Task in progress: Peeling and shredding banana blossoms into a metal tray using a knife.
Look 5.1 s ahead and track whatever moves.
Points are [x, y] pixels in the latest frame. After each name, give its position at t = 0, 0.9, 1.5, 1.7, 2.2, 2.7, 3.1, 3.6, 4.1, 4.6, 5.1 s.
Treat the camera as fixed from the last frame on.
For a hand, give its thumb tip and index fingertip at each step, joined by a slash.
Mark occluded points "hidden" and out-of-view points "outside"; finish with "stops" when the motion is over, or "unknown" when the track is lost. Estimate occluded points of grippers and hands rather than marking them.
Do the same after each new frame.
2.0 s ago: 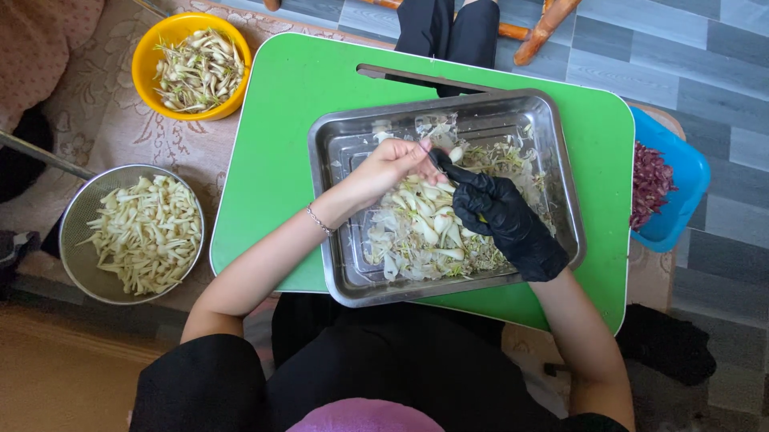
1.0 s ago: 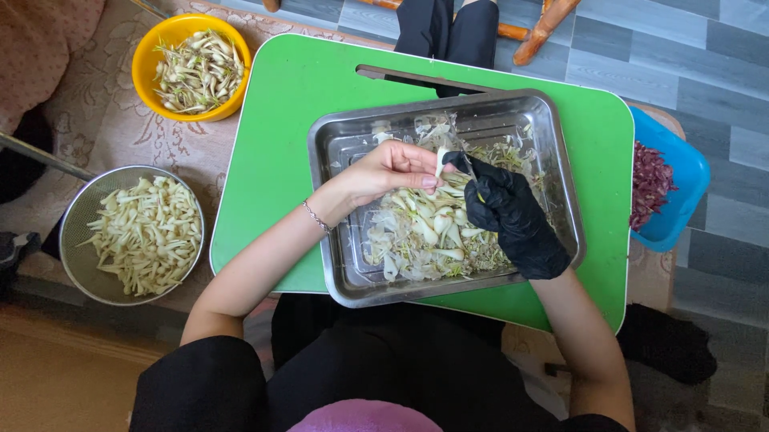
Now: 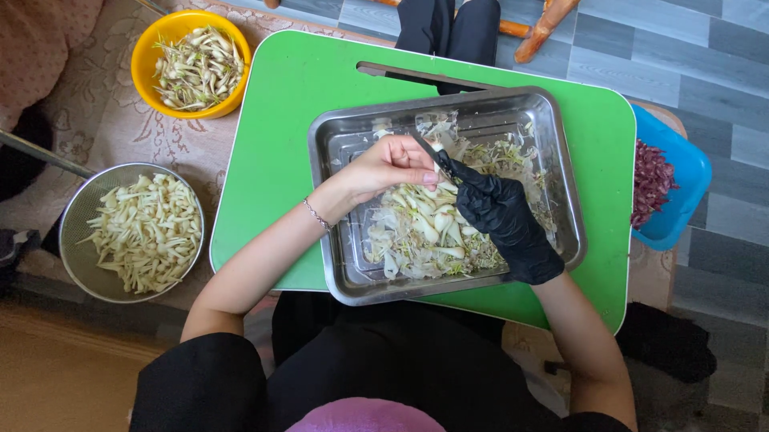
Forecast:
small dark-bladed knife: [443, 164] [458, 158] [447, 183] [444, 176] [445, 152] [483, 142] [459, 161] [458, 164] [445, 170] stops
left hand: [433, 181]/[441, 163] [434, 163]/[439, 158] [435, 166]/[438, 145] [435, 175]/[434, 149] [440, 170]/[439, 164] [438, 157]/[439, 141] [440, 161]/[442, 130] [440, 160]/[438, 149] [440, 164]/[445, 155] [439, 168]/[435, 170] [442, 175]/[435, 176]
right hand: [478, 175]/[449, 169] [494, 177]/[463, 162] [478, 177]/[452, 167] [467, 175]/[444, 172] [482, 159]/[475, 154] [493, 192]/[490, 182] [479, 165]/[455, 150] [480, 163]/[467, 171] [469, 176]/[459, 173] [459, 183]/[457, 168] [448, 189]/[453, 164]

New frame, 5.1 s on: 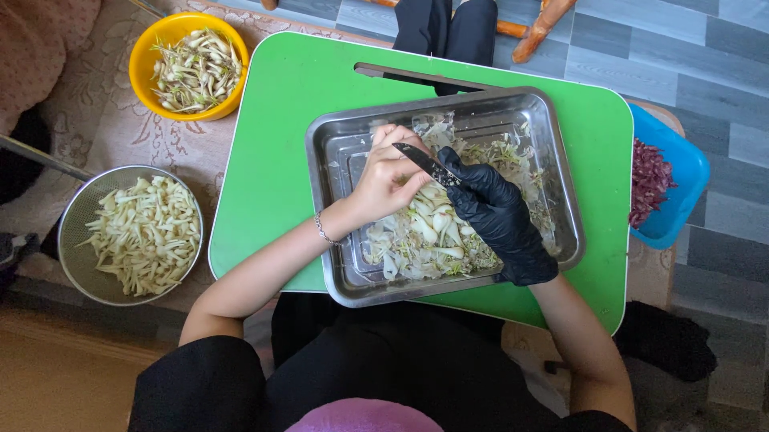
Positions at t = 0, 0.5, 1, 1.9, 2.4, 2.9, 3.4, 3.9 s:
left hand: [440, 176]/[433, 177] [443, 175]/[432, 175] [442, 176]/[431, 180] [438, 167]/[444, 157] [437, 170]/[445, 165] [439, 173]/[445, 167] [440, 177]/[440, 178] [447, 180]/[442, 179]
right hand: [446, 189]/[451, 165] [448, 187]/[456, 168] [452, 188]/[457, 163] [468, 181]/[444, 157] [472, 179]/[446, 165] [469, 182]/[448, 165] [459, 193]/[457, 167] [466, 196]/[475, 182]

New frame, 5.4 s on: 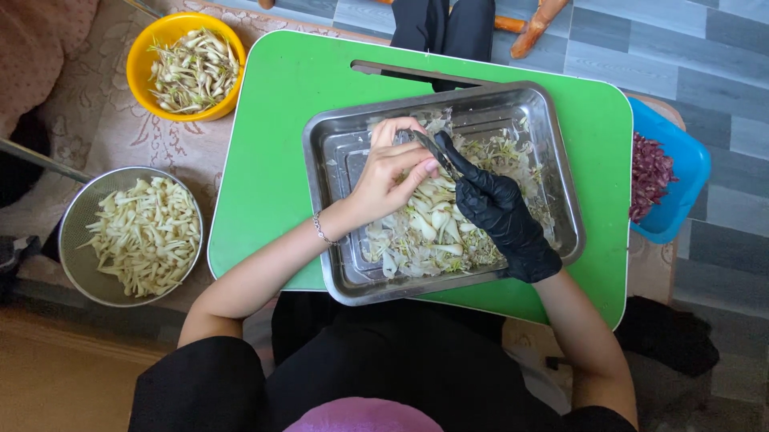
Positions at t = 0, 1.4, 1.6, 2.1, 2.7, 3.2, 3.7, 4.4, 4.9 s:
small dark-bladed knife: [445, 163] [443, 172] [444, 168] [446, 162] [441, 170] [441, 169] [442, 174] stops
left hand: [434, 162]/[437, 172] [442, 179]/[445, 188] [446, 179]/[446, 183] [445, 180]/[439, 178] [432, 159]/[436, 158] [433, 167]/[434, 165] [435, 173]/[433, 178] [433, 167]/[438, 172] [435, 175]/[435, 182]
right hand: [469, 166]/[471, 182] [459, 196]/[462, 167] [455, 195]/[459, 166] [458, 180]/[460, 163] [443, 187]/[444, 140] [436, 188]/[438, 148] [458, 192]/[457, 163] [436, 193]/[444, 152] [441, 196]/[447, 164]

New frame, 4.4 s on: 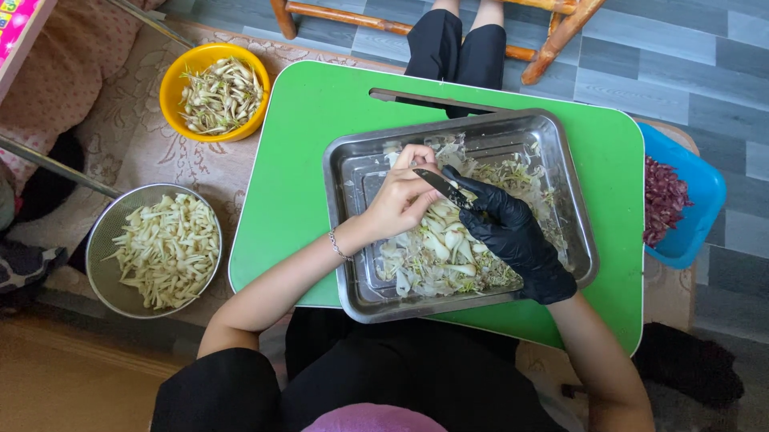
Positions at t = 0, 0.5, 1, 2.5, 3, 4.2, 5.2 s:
small dark-bladed knife: [457, 197] [452, 199] [474, 185] [455, 187] [452, 188] [469, 180] [447, 191]
left hand: [447, 189]/[451, 194] [448, 197]/[448, 203] [451, 188]/[463, 188] [445, 181]/[459, 181] [446, 185]/[453, 191] [448, 185]/[444, 172] [443, 184]/[436, 186]
right hand: [449, 214]/[457, 175] [454, 216]/[459, 186] [479, 206]/[479, 179] [483, 199]/[472, 172] [476, 204]/[472, 173] [488, 191]/[465, 164] [445, 210]/[449, 182]

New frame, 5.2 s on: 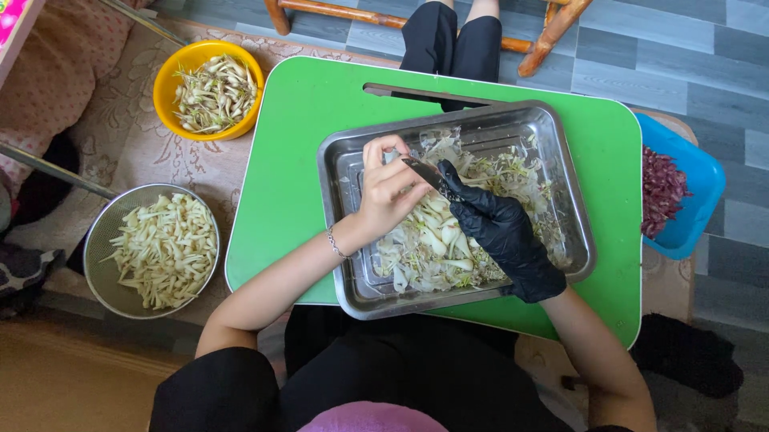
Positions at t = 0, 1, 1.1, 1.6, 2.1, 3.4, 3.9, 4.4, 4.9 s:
small dark-bladed knife: [442, 187] [445, 184] [446, 184] [445, 184] [458, 180] [467, 174] [469, 168] [459, 171] [449, 179]
small white bulb with stem: hidden hidden hidden hidden [443, 178] [432, 154] [431, 151] [433, 154] [436, 168]
left hand: [438, 181]/[430, 183] [436, 181]/[427, 185] [439, 181]/[431, 182] [437, 182]/[425, 185] [440, 180]/[437, 177] [434, 150]/[443, 143] [427, 150]/[437, 142] [431, 154]/[438, 144] [431, 160]/[443, 161]
right hand: [440, 207]/[443, 178] [451, 207]/[447, 182] [455, 203]/[448, 182] [441, 203]/[444, 179] [474, 189]/[451, 166] [478, 178]/[464, 166] [487, 179]/[471, 157] [480, 184]/[462, 169] [474, 207]/[454, 185]

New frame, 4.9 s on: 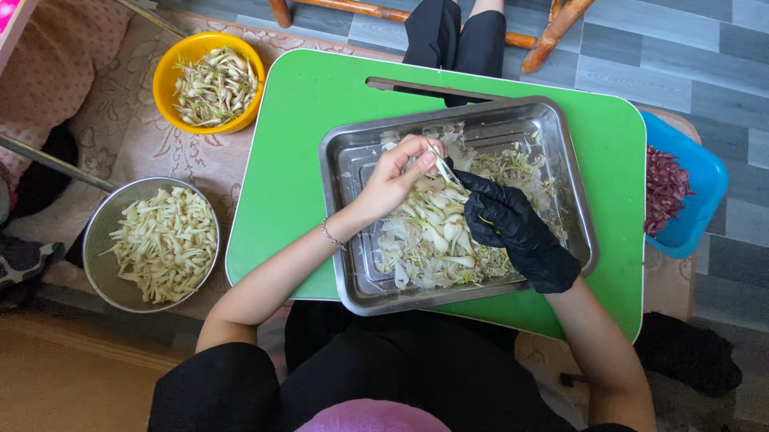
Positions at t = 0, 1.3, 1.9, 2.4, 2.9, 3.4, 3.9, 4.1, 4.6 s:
small dark-bladed knife: [452, 175] [464, 175] [463, 170] [458, 166] [463, 166] [463, 166] [448, 177] [448, 184] [452, 191]
small white bulb with stem: [439, 163] [443, 166] [451, 168] [449, 170] [450, 173] [450, 172] [438, 179] hidden hidden
left hand: [433, 155]/[446, 157] [445, 173]/[443, 162] [441, 180]/[447, 173] [443, 185]/[447, 175] [443, 186]/[448, 179] [442, 187]/[446, 180] [440, 177]/[434, 175] [437, 172]/[430, 175] [444, 180]/[434, 184]
right hand: [476, 204]/[456, 181] [476, 192]/[471, 159] [479, 199]/[466, 187] [475, 200]/[463, 170] [489, 188]/[470, 171] [492, 182]/[469, 179] [477, 195]/[462, 172] [472, 204]/[464, 171] [458, 209]/[466, 155]

